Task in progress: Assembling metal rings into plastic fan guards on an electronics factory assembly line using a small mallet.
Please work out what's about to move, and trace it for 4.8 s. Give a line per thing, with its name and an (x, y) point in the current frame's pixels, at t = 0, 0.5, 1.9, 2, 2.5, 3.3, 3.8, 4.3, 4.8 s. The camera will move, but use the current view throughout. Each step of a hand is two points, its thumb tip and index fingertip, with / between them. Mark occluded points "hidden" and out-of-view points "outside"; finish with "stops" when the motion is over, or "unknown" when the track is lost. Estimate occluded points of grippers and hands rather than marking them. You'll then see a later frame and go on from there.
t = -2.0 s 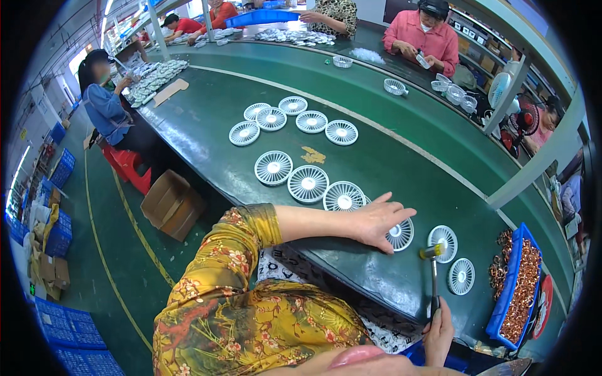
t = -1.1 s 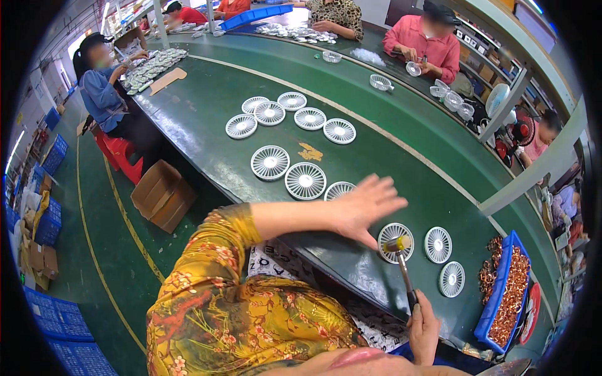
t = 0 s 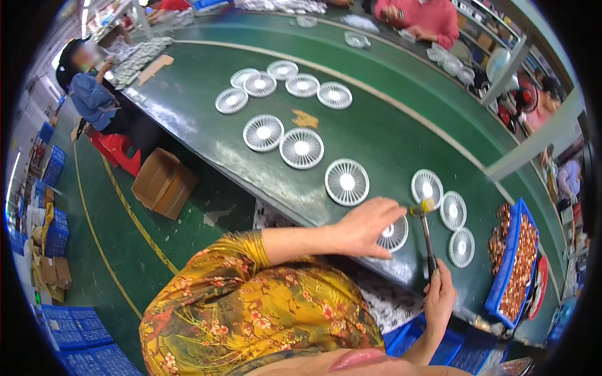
yellow-headed mallet: (428, 240) (411, 254) (387, 231) (392, 234) (421, 206) (374, 205) stops
white plastic fan guard: (388, 231) (386, 223) (419, 212) stops
white plastic fan guard: (347, 182) (347, 182) (361, 201) (403, 181) stops
white plastic fan guard: (302, 148) (302, 148) (302, 148) (302, 148) (333, 185) (332, 187) (373, 177) stops
left hand: (385, 254)/(403, 209) (383, 247)/(396, 189) (356, 220)/(355, 158) (338, 187)/(326, 128) (340, 209)/(337, 153) (332, 180)/(327, 151) (337, 266)/(341, 262) (330, 208)/(335, 190) (289, 157)/(279, 127)
right hand: (437, 273)/(438, 261) (426, 292)/(431, 274) (410, 265)/(411, 250) (410, 265)/(410, 252) (428, 245)/(429, 227) (393, 232)/(388, 223) (383, 233)/(380, 222) (394, 223)/(393, 217) (392, 226)/(390, 217)

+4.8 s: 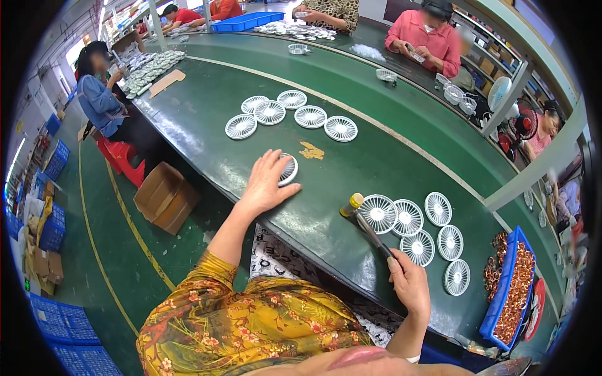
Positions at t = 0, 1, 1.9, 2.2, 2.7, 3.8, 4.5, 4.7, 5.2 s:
yellow-headed mallet: (373, 237) (361, 230) (452, 259) (423, 210) (442, 138) (446, 216) (451, 226) stops
white plastic fan guard: (450, 243) (450, 243) (450, 243) (443, 198) (437, 124) (418, 115) stops
white plastic fan guard: (457, 277) (457, 277) (457, 277) (452, 229) (450, 144) (430, 133) stops
white plastic fan guard: (437, 209) (437, 209) (437, 209) (433, 169) (405, 99) stops
white plastic fan guard: (417, 248) (417, 248) (417, 248) (428, 217) (430, 140) (408, 129) stops
white plastic fan guard: (405, 217) (405, 217) (405, 217) (423, 182) (405, 103) (385, 96) stops
white plastic fan guard: (377, 213) (377, 213) (377, 213) (399, 179) (391, 104) (369, 96) stops
white plastic fan guard: (280, 169) (317, 211) (361, 239) (408, 210) (409, 113) (388, 104) stops
white plastic fan guard: (269, 112) (269, 112) (269, 112) (269, 112) (269, 112) (265, 112) (290, 137) stops
left hand: (297, 189)/(290, 159) (327, 229)/(318, 178) (345, 264)/(374, 230) (402, 232)/(421, 201) (410, 136)/(410, 121) (272, 107)/(256, 95) (373, 220)/(397, 202) (421, 314)/(444, 315) (439, 358)/(460, 352)
right hand: (391, 260)/(390, 252) (385, 264)/(386, 247) (436, 288)/(448, 293) (423, 239)/(437, 241) (443, 160)/(452, 167) (454, 240)/(463, 246) (484, 256)/(490, 261) (486, 249)/(489, 253) (490, 242)/(490, 246)

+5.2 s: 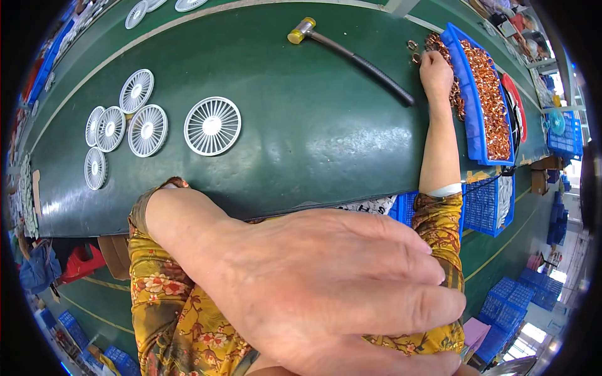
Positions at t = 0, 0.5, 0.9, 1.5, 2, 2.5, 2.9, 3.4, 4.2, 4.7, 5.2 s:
white plastic fan guard: (212, 126) (212, 126) (208, 126) (202, 125) (275, 140) (293, 172) (285, 139) (302, 133) stops
white plastic fan guard: (148, 131) (148, 131) (148, 131) (148, 131) (148, 131) (148, 131) (148, 131) (148, 131) (262, 159) (273, 166) (280, 189)
copper-coloured metal ring: hidden (410, 46) (402, 34) (368, 50) (285, 137) (288, 172) (293, 140) hidden hidden hidden hidden
copper-coloured metal ring: hidden hidden hidden hidden hidden hidden hidden (442, 89) (289, 161) (273, 167) (277, 189)
left hand: (415, 353)/(445, 347) (367, 240)/(399, 223) (260, 143)/(264, 89) (203, 121)/(201, 118) (259, 136)/(263, 113) (275, 169)/(282, 131) (291, 152)/(288, 122) (216, 125)/(189, 97) (227, 148)/(244, 138) (252, 169)/(258, 136) (271, 184)/(265, 151)
right hand: (423, 50)/(425, 55) (404, 51)/(410, 56) (397, 42)/(400, 39) (362, 66)/(367, 59) (286, 150)/(293, 148) (294, 178)/(296, 158) (414, 87)/(425, 79) (432, 88)/(436, 94) (287, 174)/(295, 171) (276, 177)/(281, 158) (290, 194)/(280, 178)

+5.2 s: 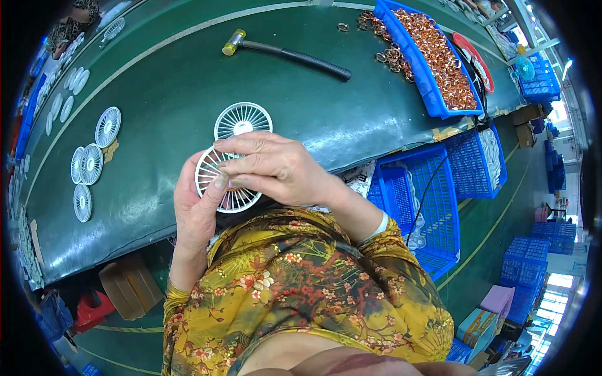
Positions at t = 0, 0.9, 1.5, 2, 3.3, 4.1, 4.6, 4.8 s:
white plastic fan guard: (229, 179) (243, 186) (186, 141) (189, 146) stops
white plastic fan guard: (108, 127) (108, 127) (108, 127) (110, 125) (219, 143) (254, 185) (220, 168) (130, 160)
copper-coloured metal ring: (229, 180) (241, 190) hidden hidden hidden hidden hidden hidden
copper-coloured metal ring: hidden hidden hidden (386, 49) (225, 137) (250, 196) (232, 172) (139, 158)
left hand: (221, 176)/(216, 151) (225, 176)/(228, 150) (201, 164)/(191, 140) (123, 124)/(106, 117) (204, 151)/(203, 133) (233, 188)/(217, 150) (212, 181)/(189, 157) (139, 166)/(121, 153)
right hand: (241, 183)/(226, 168) (244, 196)/(232, 179) (369, 54)/(380, 53) (378, 55)/(388, 59) (230, 155)/(233, 152) (256, 196)/(236, 184) (291, 131)/(288, 99) (378, 67)/(391, 60)

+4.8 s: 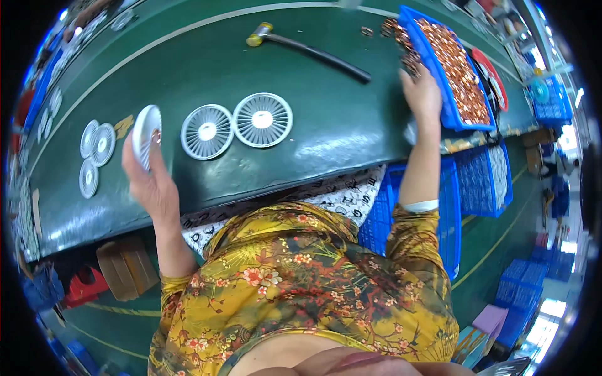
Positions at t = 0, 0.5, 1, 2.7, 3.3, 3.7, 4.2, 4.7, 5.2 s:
white plastic fan guard: (147, 137) (167, 141) stops
white plastic fan guard: (103, 144) (103, 144) (88, 148) (247, 154) (135, 148) stops
white plastic fan guard: (88, 178) (88, 178) (88, 178) (88, 178) (88, 178) (92, 170) (184, 149) (228, 146) (266, 189)
copper-coloured metal ring: hidden (414, 72) (384, 78) (254, 156) hidden hidden hidden hidden hidden
copper-coloured metal ring: hidden hidden hidden hidden (404, 58) (384, 65) (261, 131) (242, 141) (265, 190)
left hand: (155, 145)/(138, 130) (137, 139)/(113, 130) (88, 151)/(85, 152) (250, 154)/(240, 121) (151, 155)/(136, 142) (98, 168)/(87, 170) (169, 147)/(182, 131) (227, 152)/(218, 125) (249, 175)/(258, 145)
right hand: (399, 74)/(412, 69) (414, 68)/(420, 76) (380, 80)/(387, 79) (265, 166)/(256, 140) (400, 60)/(409, 65) (380, 71)/(383, 68) (262, 143)/(264, 137) (244, 150)/(247, 144) (265, 201)/(254, 173)

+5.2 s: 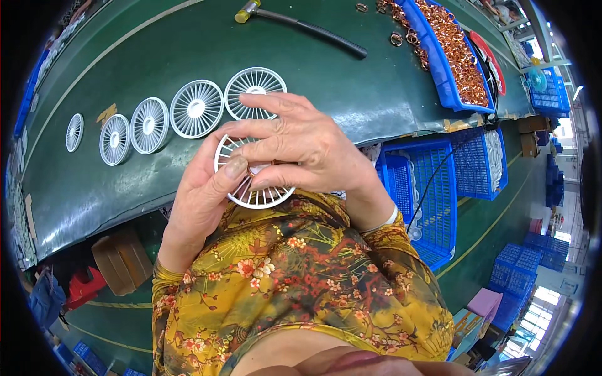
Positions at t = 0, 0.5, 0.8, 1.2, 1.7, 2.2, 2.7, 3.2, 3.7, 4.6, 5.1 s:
white plastic fan guard: (254, 170) (278, 177) (293, 162) (305, 149) (294, 134) (278, 127) (272, 124) (290, 152) (352, 108) (334, 87) (334, 87)
white plastic fan guard: (74, 133) (74, 133) (74, 133) (74, 133) (74, 133) (74, 133) (74, 133) (74, 133) (74, 133) (76, 127) (74, 105)
copper-coloured metal ring: (254, 172) (275, 181) (295, 167) (307, 151) (316, 129) (293, 124) (284, 124) (302, 157) hidden hidden hidden
left hand: (235, 155)/(245, 123) (269, 170)/(269, 140) (288, 171)/(278, 128) (297, 147)/(290, 118) (281, 125)/(283, 110) (286, 147)/(268, 128) (276, 141)/(259, 118) (296, 158)/(288, 117) (350, 127)/(368, 108) (87, 119)/(66, 123) (85, 92)/(73, 97)
right hand: (254, 184)/(241, 153) (275, 189)/(270, 165) (296, 161)/(285, 124) (312, 154)/(310, 125) (307, 144)/(322, 138) (288, 136)/(295, 133) (281, 130)/(289, 113) (303, 159)/(287, 132) (382, 36)/(388, 23) (396, 37)/(405, 43) (400, 23)/(411, 27)

